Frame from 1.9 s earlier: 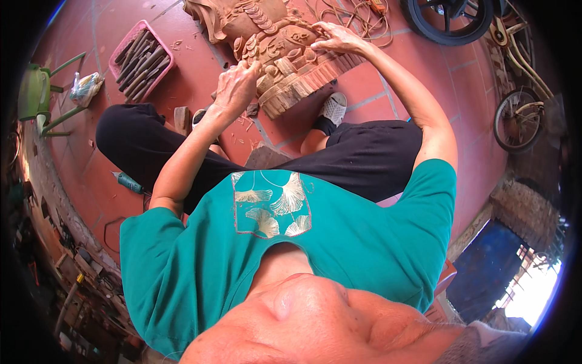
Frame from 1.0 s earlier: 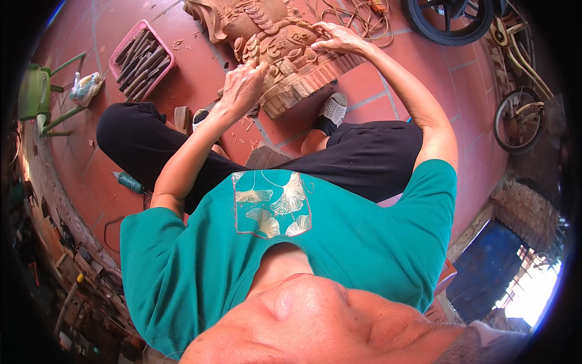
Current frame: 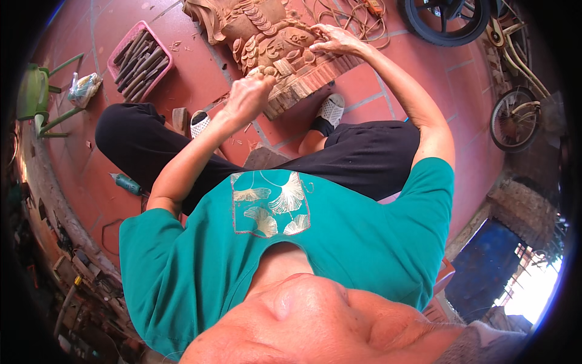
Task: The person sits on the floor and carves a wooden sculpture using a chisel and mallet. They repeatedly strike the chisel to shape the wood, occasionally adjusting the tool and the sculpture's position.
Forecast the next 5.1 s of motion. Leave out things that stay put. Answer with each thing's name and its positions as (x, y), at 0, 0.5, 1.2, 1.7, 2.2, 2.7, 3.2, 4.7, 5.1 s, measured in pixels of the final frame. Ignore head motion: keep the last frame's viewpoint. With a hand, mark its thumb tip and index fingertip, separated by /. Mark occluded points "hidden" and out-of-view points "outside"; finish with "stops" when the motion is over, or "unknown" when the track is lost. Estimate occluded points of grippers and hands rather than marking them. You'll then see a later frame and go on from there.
left hand: (267, 87)/(270, 83) (262, 75)/(267, 65) (262, 63)/(261, 40) (178, 54)/(183, 44) (117, 75)/(118, 69) (137, 74)/(137, 69) (133, 74)/(133, 67) (130, 73)/(132, 68) (130, 73)/(128, 68)
right hand: (311, 48)/(311, 28) (287, 39)/(287, 38) (278, 42)/(283, 46) (260, 35)/(268, 41) (294, 36)/(292, 22) (301, 46)/(292, 24) stops

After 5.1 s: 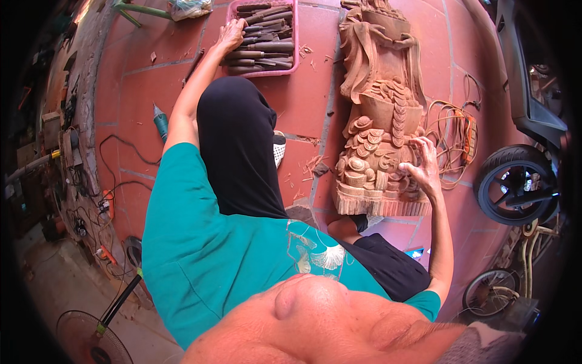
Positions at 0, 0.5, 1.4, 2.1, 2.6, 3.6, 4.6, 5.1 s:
dark-handled chisel: (253, 35) (250, 39) (399, 162) (379, 141) (375, 134) (377, 140) (376, 150) (375, 148)
long wooden mallet: (261, 133) (261, 133) (261, 133) (261, 133) (258, 131) (126, 191) (347, 182) (351, 179)
left hand: (242, 32)/(244, 25) (232, 38)/(234, 33) (399, 174)/(411, 159) (219, 130)/(218, 120) (240, 172)/(237, 161) (115, 140)/(118, 102) (352, 188)/(352, 165) (351, 190)/(352, 169)

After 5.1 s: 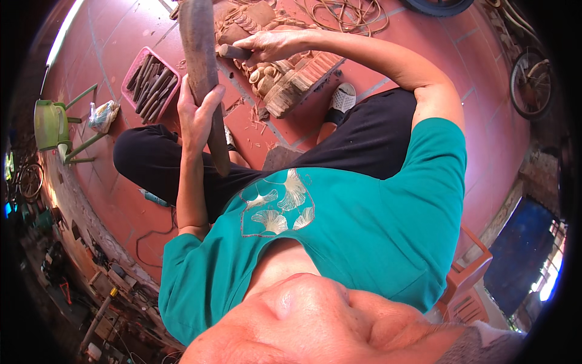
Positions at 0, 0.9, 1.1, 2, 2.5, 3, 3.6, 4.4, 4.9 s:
dark-handled chisel: (236, 53) (243, 56) (241, 59) (249, 56) (249, 58) (250, 36) (246, 39) (243, 44) (250, 46)
long wooden mallet: (205, 80) (212, 87) (210, 84) (216, 87) (217, 82) (216, 89) (215, 85) (208, 80) (219, 85)
left hand: (221, 87)/(212, 77) (226, 90)/(219, 82) (228, 91)/(219, 82) (229, 92)/(219, 83) (235, 93)/(221, 82) (234, 91)/(222, 81) (232, 90)/(222, 79) (228, 88)/(219, 78) (235, 88)/(226, 82)
right hand: (246, 65)/(241, 60) (251, 69)/(245, 62) (252, 71)/(239, 63) (256, 71)/(248, 63) (257, 73)/(247, 64) (254, 55)/(241, 43) (256, 55)/(240, 48) (251, 59)/(232, 47) (253, 60)/(233, 48)

